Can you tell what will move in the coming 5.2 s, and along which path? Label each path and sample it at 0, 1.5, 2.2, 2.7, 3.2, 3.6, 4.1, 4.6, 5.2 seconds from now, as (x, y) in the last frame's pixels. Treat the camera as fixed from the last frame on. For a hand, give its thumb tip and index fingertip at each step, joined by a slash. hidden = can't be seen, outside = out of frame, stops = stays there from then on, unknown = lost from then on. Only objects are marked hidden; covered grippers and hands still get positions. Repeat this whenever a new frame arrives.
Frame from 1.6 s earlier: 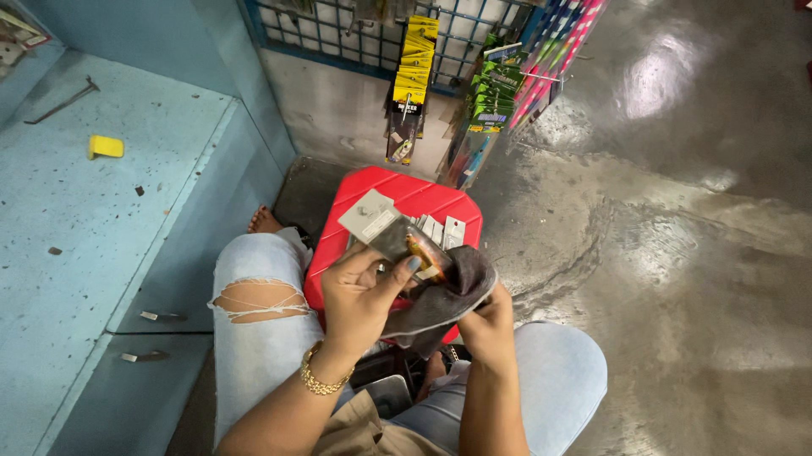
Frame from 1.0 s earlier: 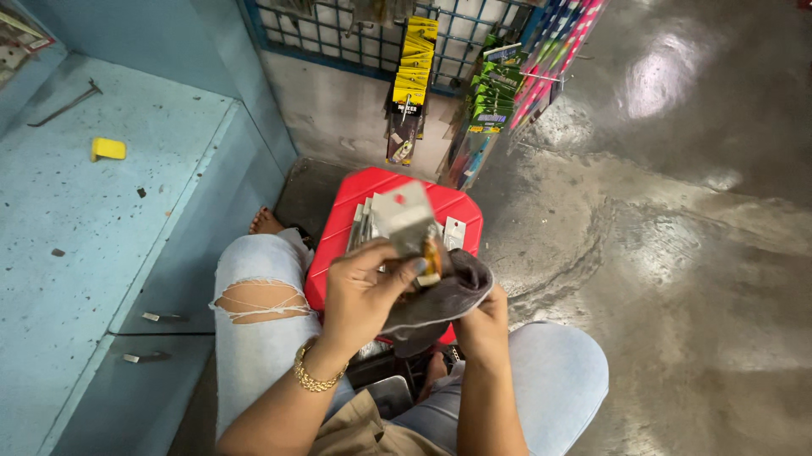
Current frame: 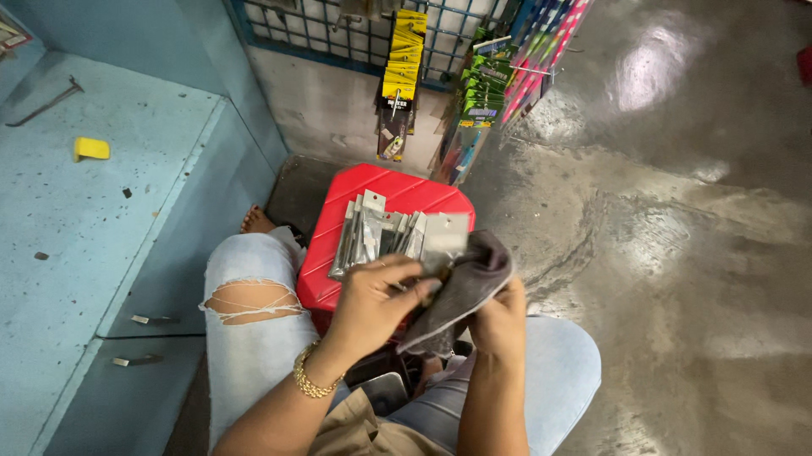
clear packet with orange fishing lure: (439, 257) (428, 256) (432, 259) (443, 281) (398, 233) (439, 268) (432, 256) (402, 241) (439, 270)
dark gray cloth: (466, 289) (454, 292) (458, 293) (461, 297) (439, 295) (466, 294) (450, 294) (442, 296) (452, 303)
left hand: (433, 289)/(436, 279) (426, 285)/(424, 274) (425, 287)/(428, 275) (431, 310)/(437, 291) (392, 256)/(387, 242) (433, 302)/(429, 283) (427, 285)/(419, 273) (399, 266)/(394, 253) (430, 297)/(431, 278)
right hand: (461, 285)/(468, 277) (448, 286)/(460, 278) (442, 288)/(455, 278) (459, 279)/(472, 273) (422, 304)/(438, 278) (435, 291)/(450, 276) (431, 292)/(448, 276) (421, 307)/(437, 283) (434, 295)/(451, 275)

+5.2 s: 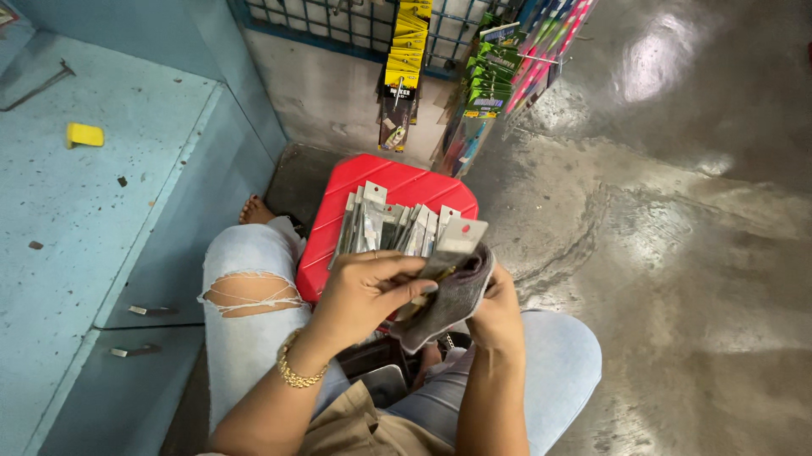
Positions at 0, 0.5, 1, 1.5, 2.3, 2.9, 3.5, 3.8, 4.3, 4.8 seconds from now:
clear packet with orange fishing lure: (441, 266) (453, 263) (453, 250) (449, 250) (435, 284) (428, 295) (438, 280) (413, 227) (397, 221) (395, 220)
dark gray cloth: (454, 299) (462, 287) (454, 284) (457, 279) (460, 286) (466, 273) (472, 282) (449, 277) (441, 281) (432, 283)
left hand: (432, 294)/(433, 274) (436, 296)/(448, 278) (443, 306)/(440, 258) (432, 305)/(434, 265) (427, 287)/(443, 281) (426, 293)/(442, 291) (425, 275)/(441, 269) (395, 244)/(395, 229) (382, 234)/(383, 224) (379, 231)/(381, 220)
right hand: (435, 290)/(453, 270) (429, 288)/(447, 267) (435, 280)/(457, 253) (436, 280)/(453, 256) (462, 261)/(474, 260) (453, 266)/(475, 259) (494, 250)/(489, 253) (430, 287)/(444, 264) (475, 270)/(455, 270) (458, 291)/(449, 275)

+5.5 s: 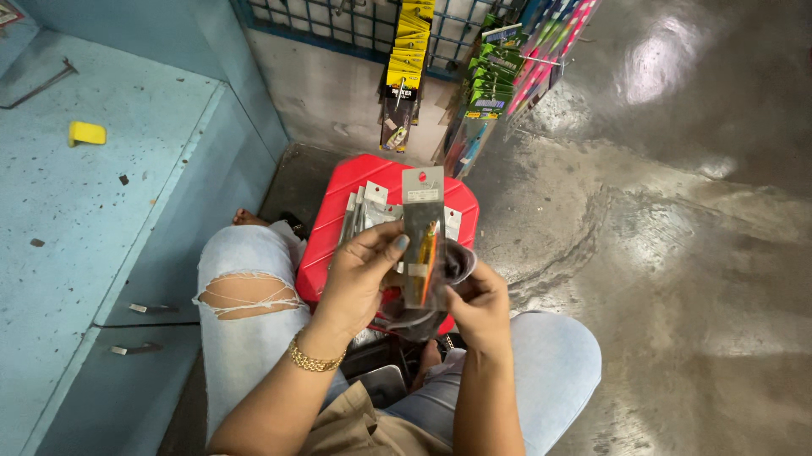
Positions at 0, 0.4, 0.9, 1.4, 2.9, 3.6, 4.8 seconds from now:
clear packet with orange fishing lure: (424, 239) (421, 243) (395, 260) (399, 265) (401, 290) (387, 293) (408, 317)
dark gray cloth: (444, 281) (445, 276) (461, 296) (492, 286) (423, 253) (403, 265) (448, 258)
left hand: (412, 245)/(415, 227) (451, 326)/(435, 208) (410, 260)/(426, 221) (423, 315)/(405, 252) (388, 331)/(424, 294) (401, 218)/(448, 231) (409, 338)/(440, 244)
right hand: (433, 291)/(443, 263) (434, 287)/(446, 260) (483, 292)/(478, 266) (519, 277)/(516, 258) (425, 287)/(409, 269) (386, 316)/(390, 305) (409, 293)/(461, 217)

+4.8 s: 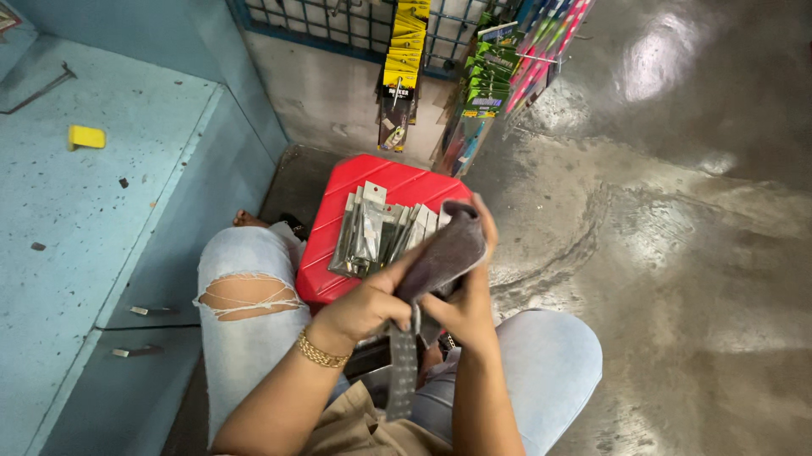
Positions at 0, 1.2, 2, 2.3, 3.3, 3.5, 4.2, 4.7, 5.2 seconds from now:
clear packet with orange fishing lure: (406, 317) (402, 326) (407, 320) (410, 323) (403, 317) (412, 305) (413, 294) (414, 313) (418, 308)
dark gray cloth: (445, 257) (445, 261) (449, 269) (456, 276) (446, 263) (450, 272) (455, 269) stops
left hand: (407, 337)/(438, 243) (407, 345)/(448, 250) (408, 344)/(457, 259) (410, 349)/(462, 270) (405, 336)/(443, 258) (406, 338)/(451, 255) (404, 335)/(449, 256) (407, 349)/(459, 272) (407, 340)/(457, 265)
right hand: (407, 292)/(458, 216) (420, 298)/(464, 231) (447, 269)/(477, 238) (483, 258)/(473, 255) (429, 264)/(458, 235) (471, 254)/(467, 239) (465, 266)/(472, 247) (475, 258)/(475, 252) (469, 264)/(469, 253)

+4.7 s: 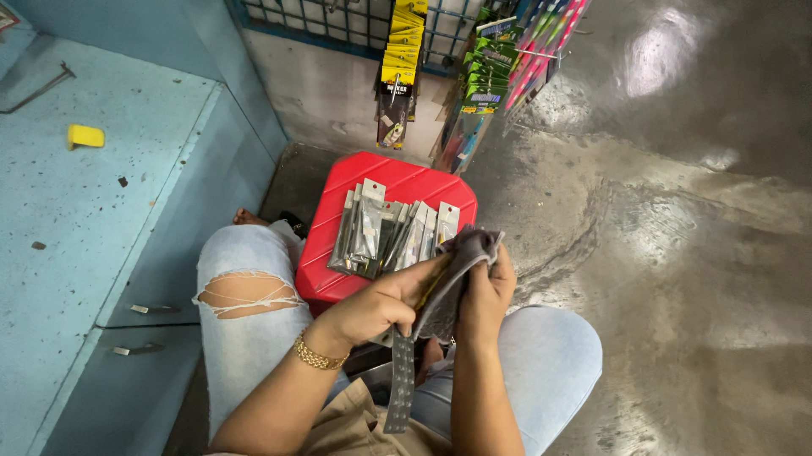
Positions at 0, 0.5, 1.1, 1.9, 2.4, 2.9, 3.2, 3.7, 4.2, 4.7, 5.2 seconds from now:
clear packet with orange fishing lure: (414, 310) (417, 305) (409, 317) (414, 296) (416, 306) (413, 326) (399, 261) (391, 282) (387, 285) (370, 254) (369, 265)
dark gray cloth: (457, 271) (461, 266) (452, 269) (455, 272) (460, 273) (453, 262) (508, 261) (427, 292) (449, 286) (498, 265) (449, 240)
left hand: (407, 346)/(459, 269) (407, 337)/(457, 262) (411, 339)/(451, 259) (406, 339)/(452, 263) (404, 335)/(450, 270) (417, 331)/(454, 253) (392, 260)/(396, 206) (406, 333)/(401, 287) (427, 279)/(433, 225) (395, 252)/(413, 230) (406, 250)/(423, 228)
right hand: (475, 256)/(475, 249) (469, 261)/(469, 250) (460, 257)/(465, 243) (478, 255)/(474, 241) (470, 262)/(472, 248) (457, 258)/(468, 237) (466, 265)/(465, 242) (411, 318)/(406, 258) (472, 264)/(473, 253) (484, 257)/(510, 240) (446, 266)/(440, 240)

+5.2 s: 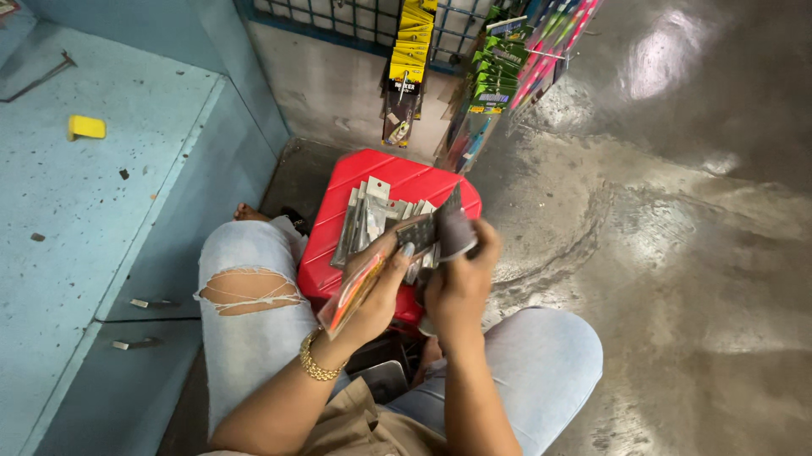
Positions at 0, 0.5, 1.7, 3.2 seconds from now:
clear packet with orange fishing lure: (374, 266) (376, 258) (362, 251) (388, 261)
dark gray cloth: (453, 241) (427, 251) (460, 262) (469, 262)
left hand: (412, 251)/(430, 229) (404, 242)/(419, 216) (394, 251)/(409, 250) (414, 260)/(420, 223)
right hand: (450, 266)/(445, 240) (421, 272)/(412, 256) (462, 260)/(491, 206) (456, 257)/(476, 247)

